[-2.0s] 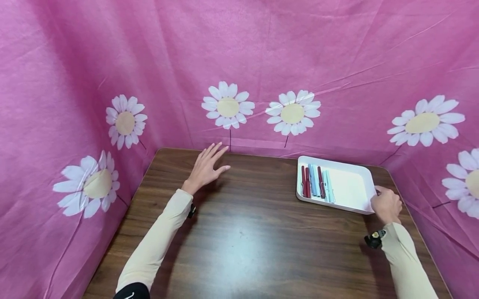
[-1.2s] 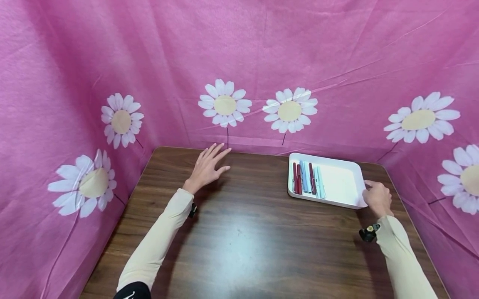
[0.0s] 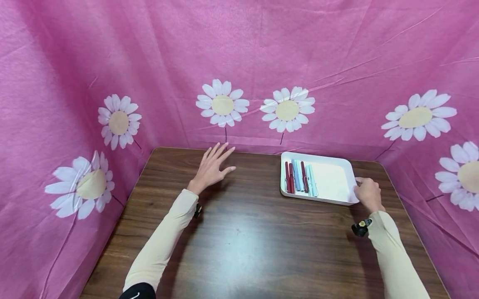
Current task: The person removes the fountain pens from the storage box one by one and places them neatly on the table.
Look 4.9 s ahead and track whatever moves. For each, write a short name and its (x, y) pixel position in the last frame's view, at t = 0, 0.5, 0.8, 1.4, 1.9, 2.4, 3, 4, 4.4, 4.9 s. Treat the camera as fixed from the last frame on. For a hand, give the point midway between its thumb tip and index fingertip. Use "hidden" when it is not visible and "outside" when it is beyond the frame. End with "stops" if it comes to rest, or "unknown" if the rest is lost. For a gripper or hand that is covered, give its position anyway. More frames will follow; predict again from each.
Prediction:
white plastic tray: (319, 178) (315, 177) (313, 177) (310, 177) (306, 176) (304, 176) (302, 175) (298, 174) (295, 174) (293, 173)
dark red fountain pen: (287, 177) (285, 176) (283, 176) (280, 176) (278, 174) (276, 175) (274, 174) (270, 175) (267, 174) (265, 173)
dark red fountain pen: (292, 178) (289, 177) (287, 177) (285, 176) (281, 176) (279, 176) (278, 176) (274, 175) (271, 175) (269, 174)
pale green fountain pen: (284, 177) (282, 177) (280, 177) (277, 176) (274, 175) (272, 175) (271, 174) (266, 175) (264, 174) (262, 173)
left hand: (238, 158) (241, 160) (244, 160) (246, 160) (250, 162) (252, 163) (253, 163) (258, 164) (260, 165) (262, 165)
right hand: (364, 184) (361, 183) (359, 183) (356, 183) (352, 182) (349, 182) (348, 181) (343, 179) (340, 178) (338, 178)

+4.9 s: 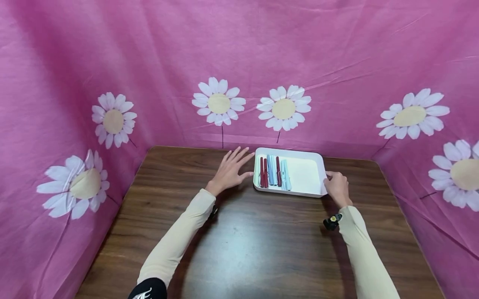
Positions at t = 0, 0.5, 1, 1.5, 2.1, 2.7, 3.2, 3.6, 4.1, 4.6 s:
left hand: (258, 164) (259, 165) (263, 166) (267, 167) (272, 171) (272, 173) (267, 176) stops

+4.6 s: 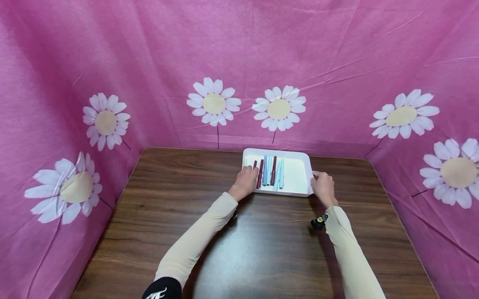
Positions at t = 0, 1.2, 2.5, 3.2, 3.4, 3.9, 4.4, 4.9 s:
dark red fountain pen: (254, 169) (259, 170) (238, 162) (228, 167) (228, 169) stops
left hand: (260, 178) (265, 170) (242, 159) (233, 162) (232, 165) (232, 169) stops

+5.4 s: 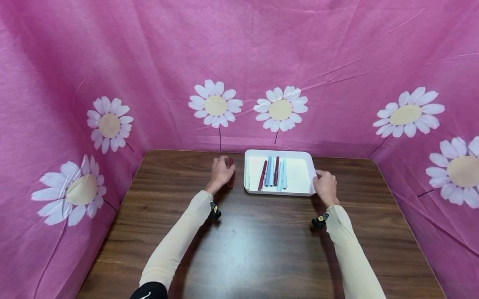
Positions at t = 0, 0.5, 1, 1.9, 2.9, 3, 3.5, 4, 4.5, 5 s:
left hand: (235, 162) (244, 155) (260, 160) (271, 172) (268, 180) (267, 180) (266, 179) stops

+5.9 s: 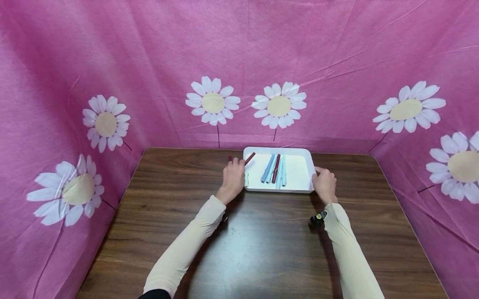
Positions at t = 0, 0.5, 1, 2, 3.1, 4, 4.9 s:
dark red fountain pen: (247, 160) (233, 165) (223, 167) (223, 170) hidden (222, 171) (222, 171)
left hand: (247, 168) (234, 168) (227, 171) (226, 173) (238, 159) (258, 175) (260, 172)

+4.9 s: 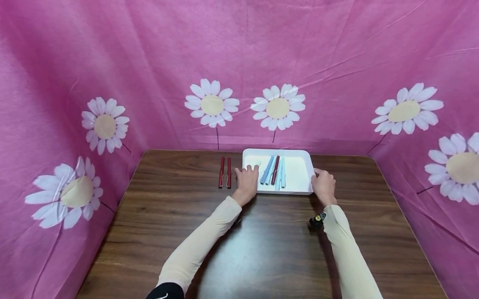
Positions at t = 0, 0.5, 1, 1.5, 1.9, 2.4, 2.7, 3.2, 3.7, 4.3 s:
pale green fountain pen: hidden (261, 170) (262, 167) (259, 163) (250, 161) (232, 159) (222, 161) (214, 166) stops
left hand: (259, 173) (260, 173) (262, 171) (259, 169) (251, 166) (234, 164) (225, 165) (217, 170) stops

